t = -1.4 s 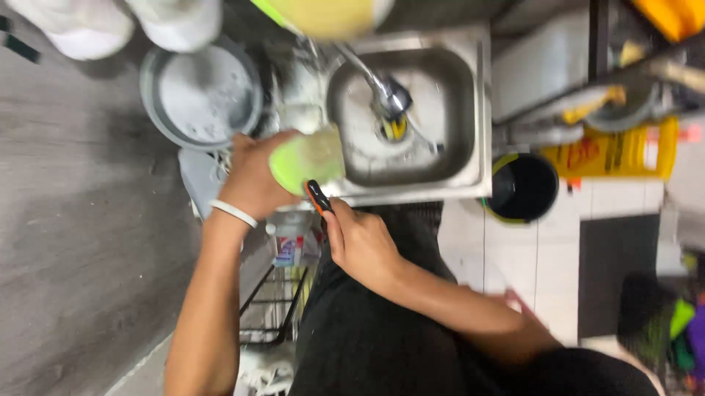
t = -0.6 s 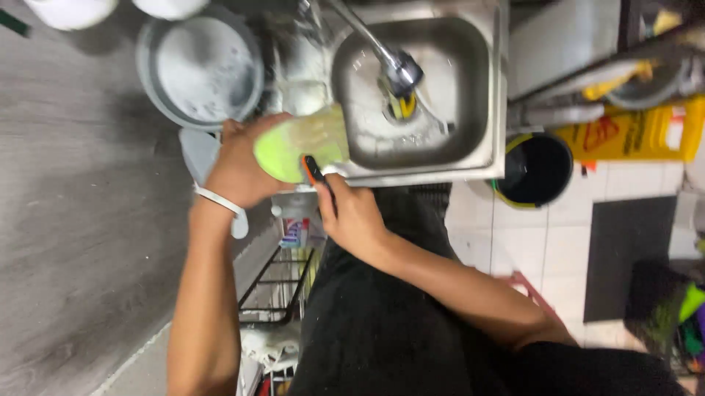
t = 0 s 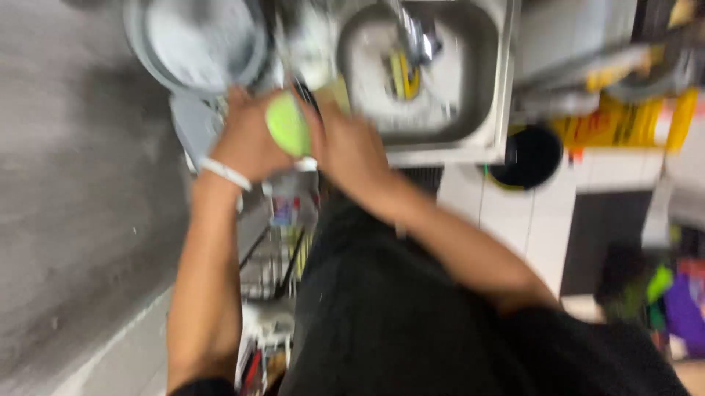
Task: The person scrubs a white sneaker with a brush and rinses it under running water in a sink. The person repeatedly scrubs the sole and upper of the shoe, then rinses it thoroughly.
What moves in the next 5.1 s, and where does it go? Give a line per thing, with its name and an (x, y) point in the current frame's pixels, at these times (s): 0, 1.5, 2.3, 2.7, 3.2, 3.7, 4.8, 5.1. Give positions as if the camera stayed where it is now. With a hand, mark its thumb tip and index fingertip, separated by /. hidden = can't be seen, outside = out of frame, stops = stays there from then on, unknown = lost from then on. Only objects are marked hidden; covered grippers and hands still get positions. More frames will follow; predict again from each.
white sneaker with neon green sole: (300, 119) (314, 133) (332, 127) (446, 69) (450, 80) (443, 64) (430, 87) (364, 85)
black and orange scrub brush: (307, 99) (325, 161) (391, 104) (477, 148) (511, 71) (490, 37) (508, 95) (467, 103)
left hand: (292, 151)/(277, 90) (308, 178)/(302, 122) (319, 178)/(305, 125) (412, 102)/(432, 41) (423, 107)/(457, 54) (445, 57)/(432, 21) (404, 67)/(394, 40) (325, 66)/(297, 32)
right hand: (305, 127)/(319, 133) (327, 162)/(335, 173) (390, 107)/(384, 125) (480, 152)/(467, 165) (449, 131)/(491, 70) (447, 103)/(475, 53) (513, 108)/(515, 90) (467, 122)/(464, 105)

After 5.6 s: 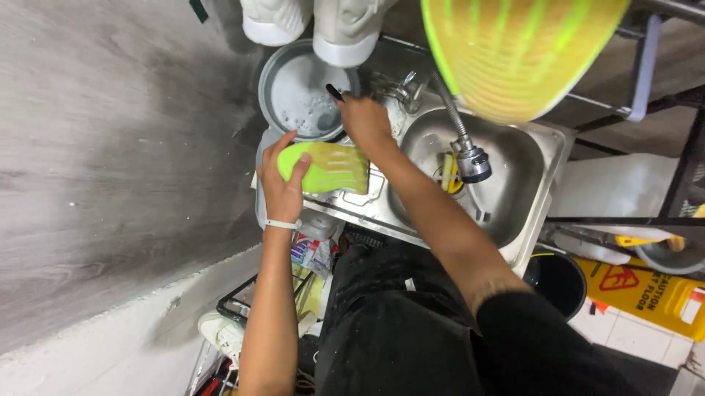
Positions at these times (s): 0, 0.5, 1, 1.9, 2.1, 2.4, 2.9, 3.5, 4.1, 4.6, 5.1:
white sneaker with neon green sole: (323, 168) (330, 139) (356, 133) (350, 135) (354, 137) (367, 134) (375, 141) (375, 140) (375, 152) (367, 152) (368, 158)
black and orange scrub brush: (336, 95) (367, 145) (357, 142) (359, 166) (363, 170) (373, 154) (374, 173) (376, 164) (390, 145) (379, 136) (380, 138)
left hand: (305, 152)/(293, 131) (304, 111)/(309, 106) (333, 109)/(327, 101) (323, 107)/(326, 102) (331, 107)/(330, 101) (338, 107)/(351, 102) (349, 107)/(359, 103) (350, 113)/(359, 110) (359, 126)/(370, 120) (355, 126)/(363, 124) (352, 135)/(371, 131)
right hand: (343, 105)/(348, 104) (370, 162)/(370, 156) (358, 168)/(358, 157) (360, 182)/(360, 169) (362, 176)/(361, 165) (376, 170)/(373, 161) (381, 188)/(380, 179) (377, 181)/(378, 187) (390, 161)/(391, 165) (385, 164)/(390, 153) (387, 167)/(391, 151)

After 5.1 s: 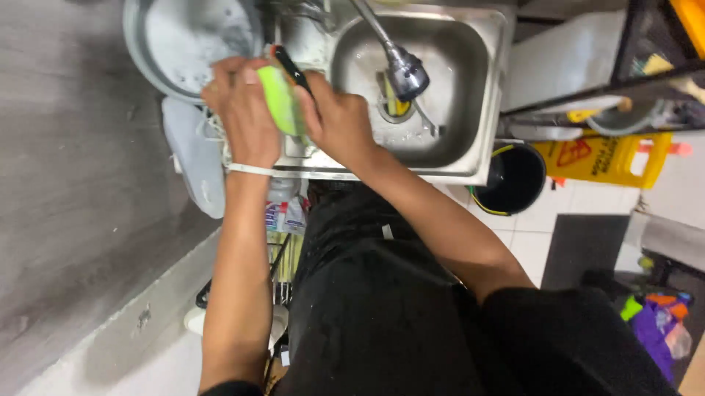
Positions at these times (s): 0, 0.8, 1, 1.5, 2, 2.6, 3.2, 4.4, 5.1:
white sneaker with neon green sole: (282, 100) (280, 92) (282, 89) (286, 88) (284, 89) (300, 105) (416, 109) (440, 91) (335, 96)
black and orange scrub brush: (292, 70) (291, 87) (306, 111) (314, 127) (307, 80) (302, 144) (465, 131) (467, 113) (403, 129)
left hand: (248, 76)/(276, 63) (229, 67)/(269, 53) (221, 57)/(265, 47) (226, 54)/(270, 47) (238, 57)/(269, 48) (263, 65)/(272, 54) (399, 90)/(392, 67) (401, 82)/(405, 62) (266, 101)/(267, 72)
right hand: (313, 105)/(311, 84) (309, 116)/(302, 92) (311, 124)/(311, 112) (314, 132)/(312, 119) (303, 104)/(310, 117) (305, 140)/(310, 143) (467, 146)/(471, 136) (464, 132)/(454, 137) (412, 74)/(405, 74)

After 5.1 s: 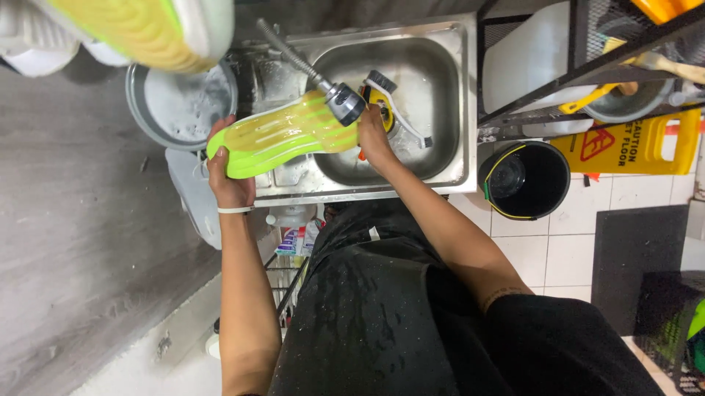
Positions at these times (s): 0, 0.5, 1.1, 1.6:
white sneaker with neon green sole: (286, 135) (294, 148) (286, 182) (281, 150)
black and orange scrub brush: (362, 154) (349, 81) hidden hidden
left hand: (221, 150)/(221, 124) (241, 166)/(226, 148) (259, 168)/(260, 183) (274, 181)/(275, 178)
right hand: (357, 104)/(358, 104) (360, 106)/(354, 114) (328, 98)/(342, 100) (295, 134)/(295, 147)

